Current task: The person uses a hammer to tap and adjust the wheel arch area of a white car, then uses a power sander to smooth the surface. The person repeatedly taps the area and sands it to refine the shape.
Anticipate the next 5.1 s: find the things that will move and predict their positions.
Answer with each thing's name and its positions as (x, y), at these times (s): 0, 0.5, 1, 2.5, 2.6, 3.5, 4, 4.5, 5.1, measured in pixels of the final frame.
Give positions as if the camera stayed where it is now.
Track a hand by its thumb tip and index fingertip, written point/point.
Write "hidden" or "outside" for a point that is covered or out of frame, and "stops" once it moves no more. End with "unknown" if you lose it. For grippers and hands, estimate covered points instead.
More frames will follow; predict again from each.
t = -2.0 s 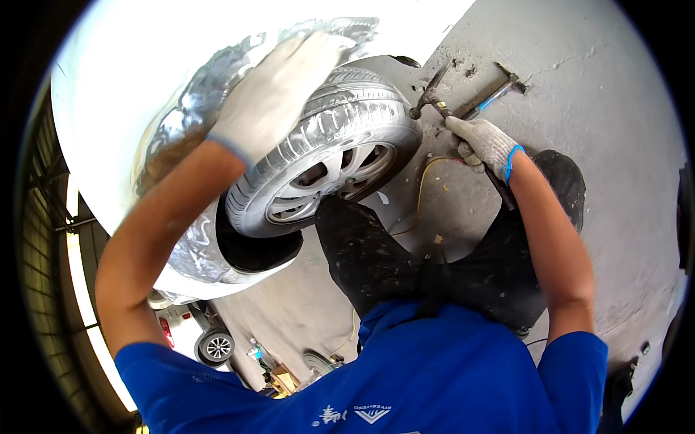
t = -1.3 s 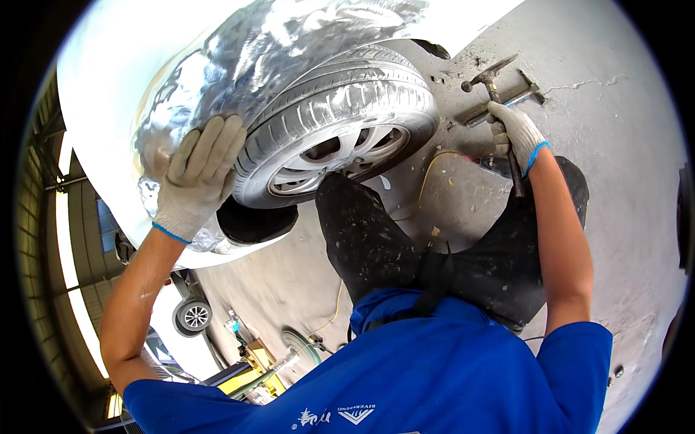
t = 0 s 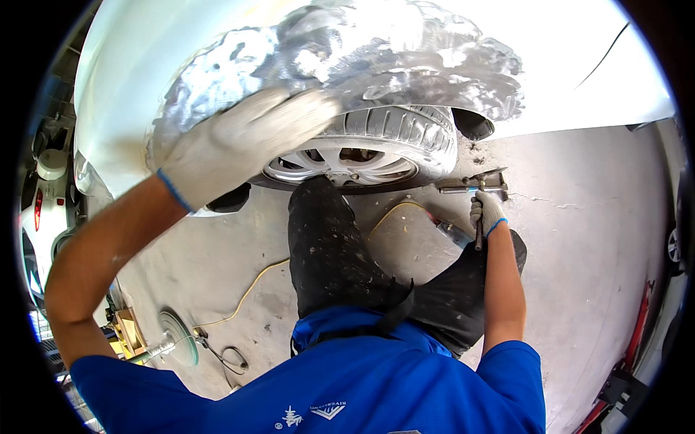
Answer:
dark metal pick hammer with ball end: (479, 208) (477, 205) (480, 191) (470, 156) (471, 156) (468, 143) (472, 138) (462, 133) (450, 131)
left hand: (269, 129)/(311, 108) (479, 113)/(508, 100) (421, 106)/(453, 99) (450, 139)/(449, 98) (450, 128)/(440, 86) (423, 73)/(437, 74) (453, 126)/(454, 124) (444, 111)/(443, 114) (427, 44)/(424, 38)
right hand: (476, 189)/(475, 198) (471, 198)/(469, 208) (476, 191)/(469, 203) (465, 167)/(465, 174) (465, 165)/(466, 173) (466, 156)/(469, 167) (470, 146)/(470, 150) (454, 140)/(454, 147) (451, 130)/(447, 141)

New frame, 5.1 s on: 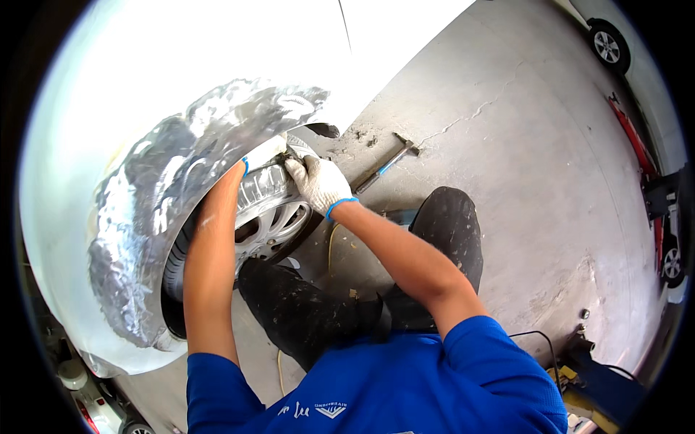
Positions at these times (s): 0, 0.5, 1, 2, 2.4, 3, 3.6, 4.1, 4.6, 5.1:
dark metal pick hammer with ball end: (295, 158) (290, 149) (281, 147) (288, 150) (283, 156) (293, 134) (283, 147) (284, 147) (285, 149) (278, 149)
left hand: (229, 110)/(228, 105) (214, 114)/(211, 109) (211, 112)/(208, 107) (269, 158)/(265, 153) (270, 144)/(268, 136) (269, 135)/(261, 127) (273, 126)/(269, 121) (261, 140)/(253, 134) (270, 145)/(261, 138) (249, 146)/(239, 138)
right hand: (290, 160)/(304, 165) (291, 154)/(302, 151) (277, 151)/(287, 145) (286, 156)/(301, 159) (279, 159)/(296, 162) (284, 143)/(295, 139) (283, 154)/(294, 148) (276, 152)/(282, 144) stops

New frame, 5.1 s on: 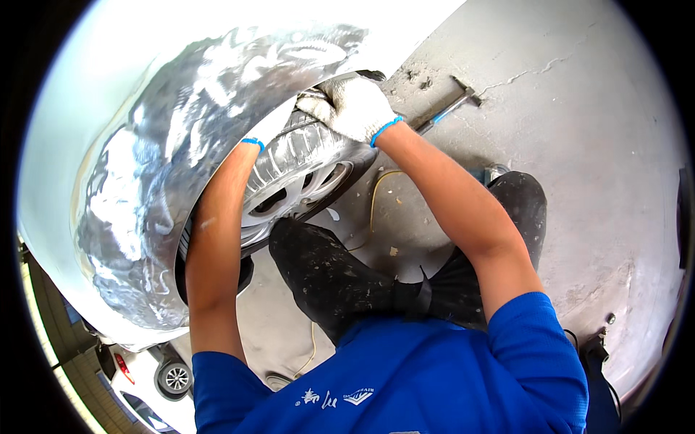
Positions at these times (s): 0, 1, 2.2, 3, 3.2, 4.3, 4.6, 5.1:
dark metal pick hammer with ball end: (313, 95) (337, 87) (336, 93) (331, 89) (337, 88) (411, 124) (408, 119) (417, 111)
left hand: (280, 90)/(269, 81) (322, 80)/(316, 66) (300, 97)/(301, 81) (319, 81)/(320, 62) (327, 74)/(323, 65) (261, 118)/(304, 79) (209, 166)/(249, 120) (234, 131)/(286, 88)
right hand: (302, 104)/(318, 94) (310, 97)/(324, 85) (311, 104)/(336, 98) (306, 100)/(329, 96) (327, 97)/(354, 96) (417, 135)/(422, 137) (410, 127)/(420, 131) (417, 120)/(427, 123)

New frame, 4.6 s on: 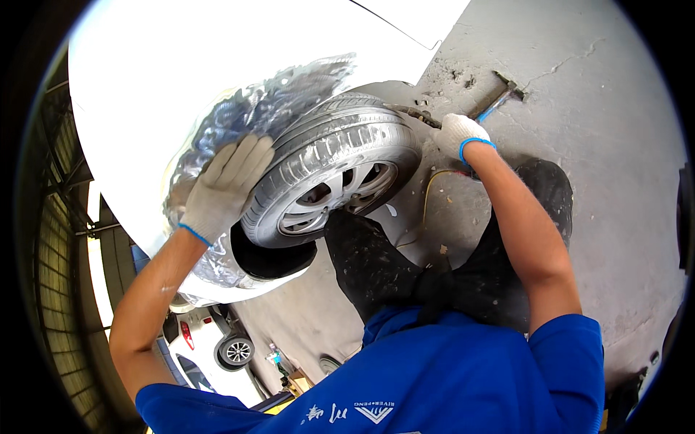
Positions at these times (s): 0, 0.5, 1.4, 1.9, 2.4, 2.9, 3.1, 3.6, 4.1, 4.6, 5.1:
dark metal pick hammer with ball end: (432, 123) (439, 114) (472, 73) (422, 132) (365, 161) (366, 161) (361, 155) (380, 153) (389, 141) (347, 159) (336, 156)
left hand: (247, 178)/(269, 146) (262, 154)/(293, 120) (265, 159)/(281, 126) (289, 157)/(296, 132) (294, 159)/(298, 129) (296, 158)/(300, 123) (295, 157)/(299, 122) (299, 177)/(298, 141) (271, 135)/(297, 97) (245, 190)/(258, 155) (261, 206)/(275, 184)
right hand: (432, 131)/(448, 133) (436, 123)/(452, 124) (463, 100)/(468, 100) (394, 132)/(403, 131) (340, 153)/(350, 152) (339, 154)/(348, 151) (335, 152)/(346, 147) (363, 153)/(370, 150) (372, 143)/(369, 144) (327, 163)/(335, 147) (317, 160)/(325, 148)

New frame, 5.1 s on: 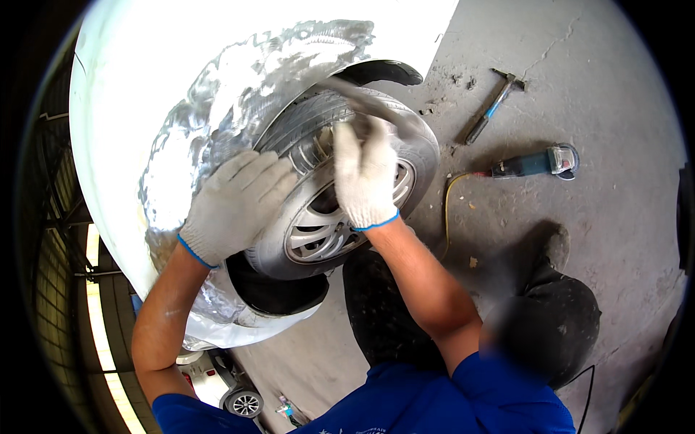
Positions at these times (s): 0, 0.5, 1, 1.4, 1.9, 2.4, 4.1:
dark metal pick hammer with ball end: (364, 122) (400, 118) (400, 122) (362, 143) (371, 144) (330, 118) (348, 102)
left hand: (268, 198)/(288, 165) (271, 144)/(287, 94) (234, 220)/(232, 176) (250, 157)/(260, 110) (259, 281)/(260, 248) (306, 189)/(274, 163) (240, 214)/(240, 176)
right hand: (342, 123)/(349, 116) (369, 119)/(376, 108) (376, 123)/(374, 128) (352, 147)/(346, 160) (363, 158)/(363, 146) (329, 127)/(331, 111) (343, 116)/(359, 104)

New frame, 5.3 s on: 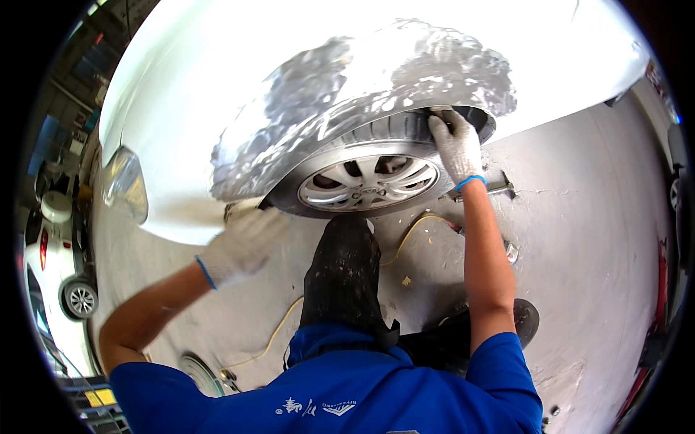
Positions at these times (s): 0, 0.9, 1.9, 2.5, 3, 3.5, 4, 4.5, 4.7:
dark metal pick hammer with ball end: (443, 117) (451, 129) (468, 145) (474, 184) (432, 247) (419, 265) stops
left hand: (264, 247)/(287, 222) (391, 130)/(449, 105) (300, 161)/(334, 119) (235, 235)/(253, 199) (374, 190)/(369, 150) (393, 119)/(398, 103) (392, 141)/(399, 123) (378, 148)/(382, 130) (363, 147)/(368, 136)
right hand: (434, 119)/(435, 111) (427, 129)/(438, 126) (447, 133)/(453, 140) (467, 169)/(469, 172) (427, 246)/(430, 249) (491, 77)/(511, 66) (488, 81)/(491, 62) (503, 143)/(512, 139) (451, 241)/(461, 242)

